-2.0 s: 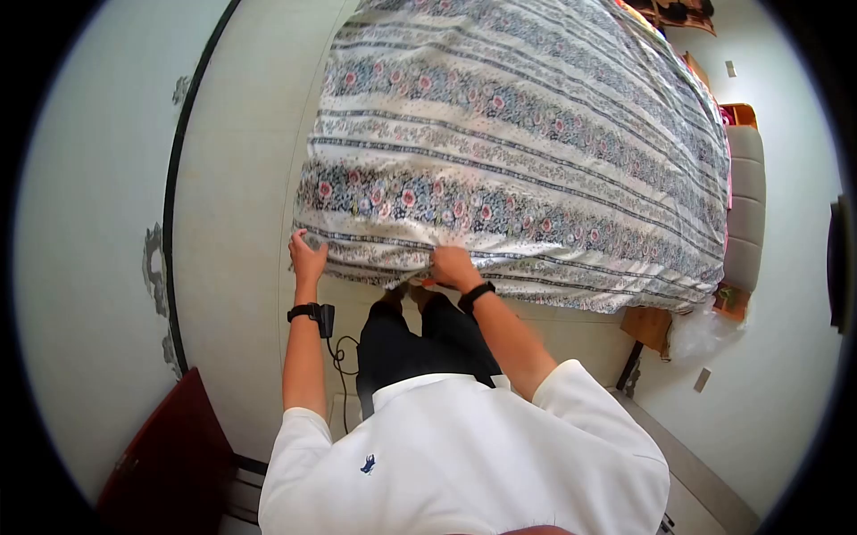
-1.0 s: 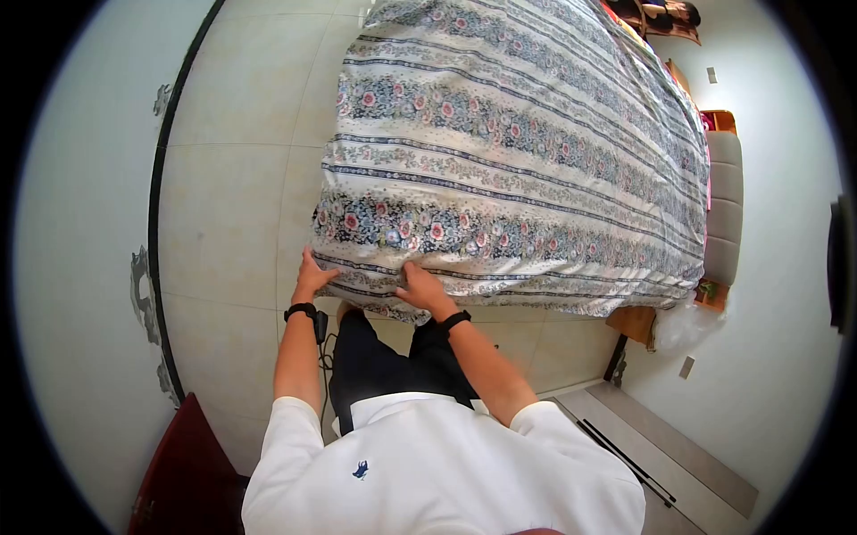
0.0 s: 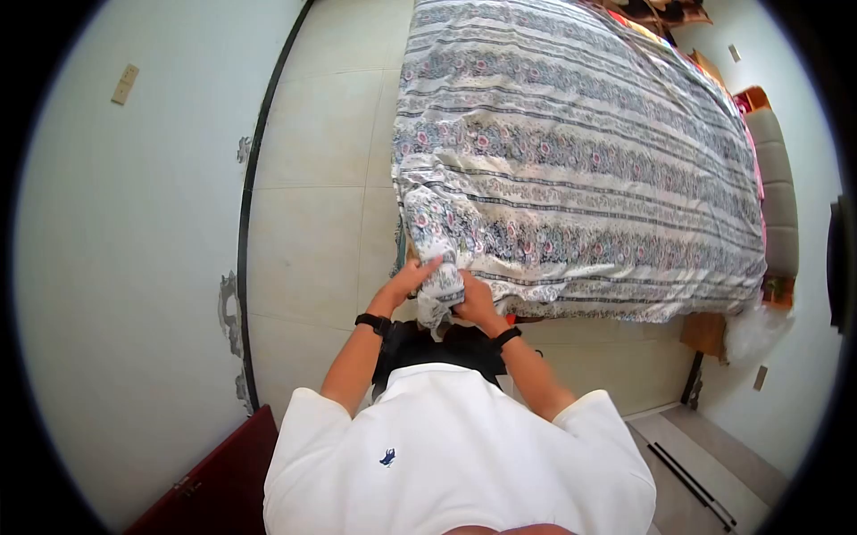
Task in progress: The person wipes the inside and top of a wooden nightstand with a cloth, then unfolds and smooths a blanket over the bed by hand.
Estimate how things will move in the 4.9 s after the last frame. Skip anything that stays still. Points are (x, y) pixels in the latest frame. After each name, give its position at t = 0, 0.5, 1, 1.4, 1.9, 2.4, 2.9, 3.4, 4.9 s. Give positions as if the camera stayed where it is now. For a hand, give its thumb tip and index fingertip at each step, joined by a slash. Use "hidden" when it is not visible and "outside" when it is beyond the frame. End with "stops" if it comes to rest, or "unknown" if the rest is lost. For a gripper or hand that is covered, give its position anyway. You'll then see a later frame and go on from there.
floral striped blanket: (583, 154) (609, 173) (548, 141) (505, 116) (492, 92) (516, 64) (548, 40) (522, 15) (505, 11)
left hand: (439, 256)/(440, 259) (455, 225)/(433, 202) (386, 240)/(384, 211) (342, 215)/(343, 211) (361, 122)/(362, 124) (402, 88)/(407, 91) (402, 50)/(403, 49) (423, 8)/(424, 5) outside
right hand: (448, 294)/(453, 271) (494, 304)/(487, 293) (443, 293)/(442, 282) (371, 346)/(374, 352) (395, 247)/(402, 244) (419, 123)/(441, 127) (447, 88)/(463, 89) (430, 80)/(446, 91) (402, 21)/(399, 26)

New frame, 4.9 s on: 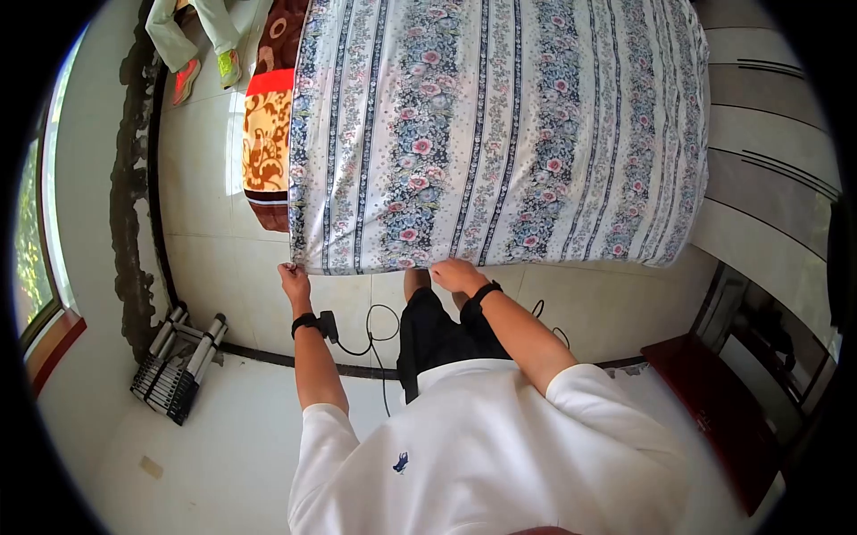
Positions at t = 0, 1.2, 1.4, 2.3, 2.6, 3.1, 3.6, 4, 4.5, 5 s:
floral striped blanket: (489, 107) (475, 59) (500, 86) (654, 140) (649, 135) (645, 120) (650, 125) (704, 153) (738, 185) (734, 178)
left hand: (298, 263)/(292, 260) (390, 113)/(350, 98) (384, 115)/(348, 102) (615, 131)/(596, 112) (648, 193)/(647, 171) (576, 179)/(571, 154) (526, 176)/(488, 182) (601, 197)/(582, 196) (675, 250)/(681, 224) (673, 243)/(677, 230)
right hand: (437, 272)/(440, 273) (528, 159)/(545, 145) (390, 146)/(392, 120) (658, 186)/(667, 175) (666, 223)/(678, 217) (604, 197)/(621, 178) (638, 210)/(639, 206) (684, 246)/(691, 246) (682, 253)/(684, 246) (675, 273)/(677, 270)

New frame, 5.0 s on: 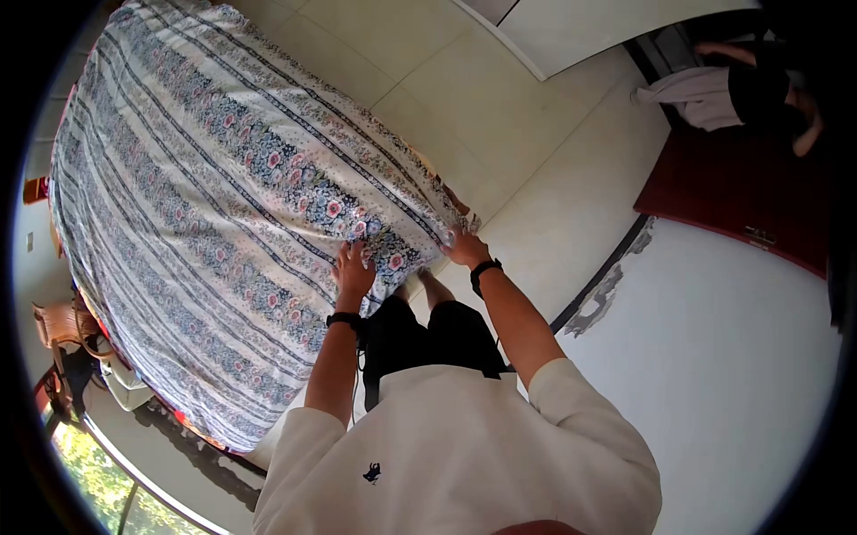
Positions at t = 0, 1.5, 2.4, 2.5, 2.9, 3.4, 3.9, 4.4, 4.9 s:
floral striped blanket: (221, 214) (214, 147) (182, 180) (174, 178) (162, 167) (149, 148) (139, 146) (133, 137) (121, 123)
left hand: (370, 260)/(362, 238) (350, 121)/(328, 122) (243, 90)/(226, 109) (220, 112)/(214, 120) (181, 125)/(172, 145) (189, 108)/(185, 131) (218, 36)/(198, 62) (237, 66)/(246, 88) (171, 23)/(165, 47)
right hand: (446, 245)/(462, 221) (430, 58)/(429, 60) (256, 80)/(249, 76) (237, 81)/(235, 85) (176, 112)/(159, 113) (180, 83)/(164, 97) outside (173, 23)/(158, 37) (163, 12)/(154, 26)

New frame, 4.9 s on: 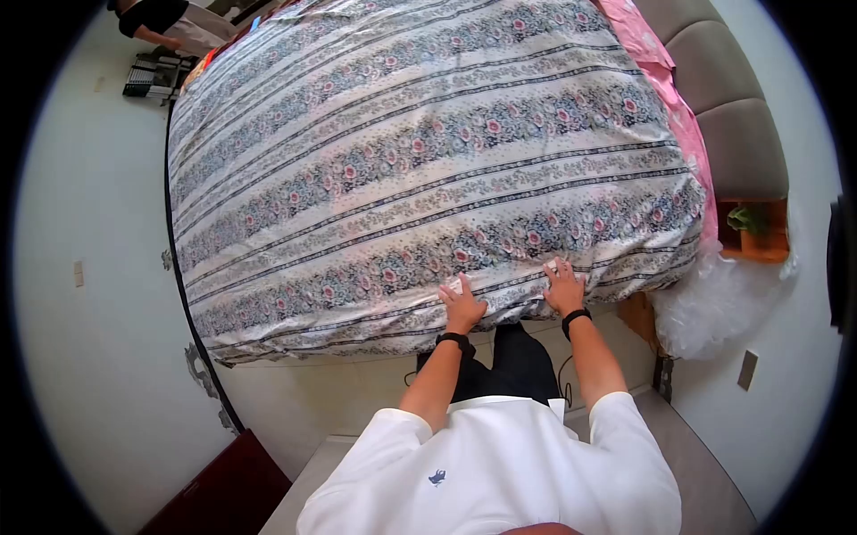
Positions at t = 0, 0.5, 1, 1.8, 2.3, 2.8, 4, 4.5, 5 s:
floral striped blanket: (415, 160) (417, 165) (413, 171) (479, 154) (481, 179) (485, 177) (529, 140) (517, 141) (522, 157)
left hand: (485, 299)/(460, 272) (443, 302)/(431, 294) (437, 325)/(435, 322) (574, 298)/(559, 294) (565, 296)/(555, 307) (555, 312)/(561, 318) (608, 276)/(597, 273) (651, 246)/(618, 236) (649, 263)/(645, 239)
right hand: (547, 289)/(548, 263) (538, 268)/(537, 261) (546, 293)/(546, 294) (635, 258)/(635, 250) (645, 280)/(647, 280) (689, 226)/(695, 213) (682, 262)/(690, 247) (644, 281)/(641, 260) (651, 306)/(658, 302)

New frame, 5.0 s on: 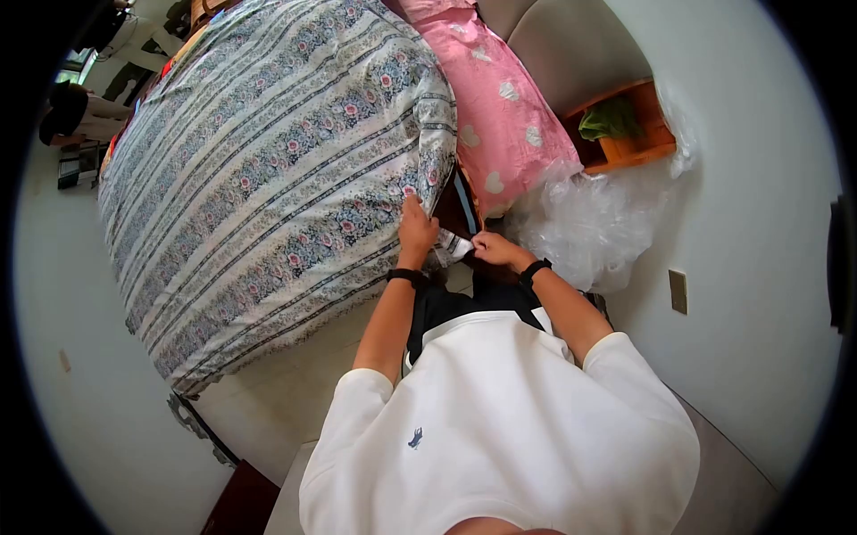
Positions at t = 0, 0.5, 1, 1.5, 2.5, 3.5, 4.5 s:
floral striped blanket: (268, 174) (596, 87) (611, 140) (728, 211) (495, 375) (362, 364) (333, 317)
left hand: (435, 215)/(422, 194) (471, 202)/(460, 198) (493, 206)/(477, 209) (516, 181)/(499, 192) (425, 281)/(422, 285) (440, 272)/(443, 279) (441, 270)/(449, 270)
right hand: (472, 256)/(480, 249) (486, 251)/(477, 242) (543, 236)/(546, 231) (517, 237)/(523, 212) (546, 225)/(538, 212) (543, 232)/(546, 221) (554, 258)/(578, 230)

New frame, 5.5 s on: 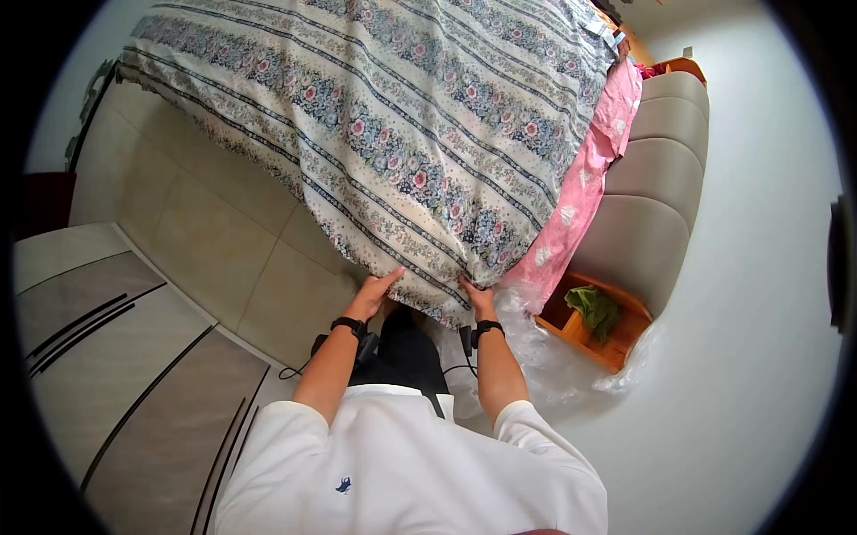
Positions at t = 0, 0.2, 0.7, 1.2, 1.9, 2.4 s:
floral striped blanket: (408, 94) (398, 119) (319, 139) (286, 98) (396, 267) (396, 267)
left hand: (403, 267)/(389, 272) (401, 265)/(400, 279) (403, 286)/(397, 308) (282, 271)/(288, 271) (246, 504)/(252, 480) outside
right hand: (460, 273)/(471, 270) (465, 274)/(472, 267) (509, 298)/(524, 293) (463, 266)/(469, 262) (373, 284)/(375, 279) (486, 346)/(506, 344)

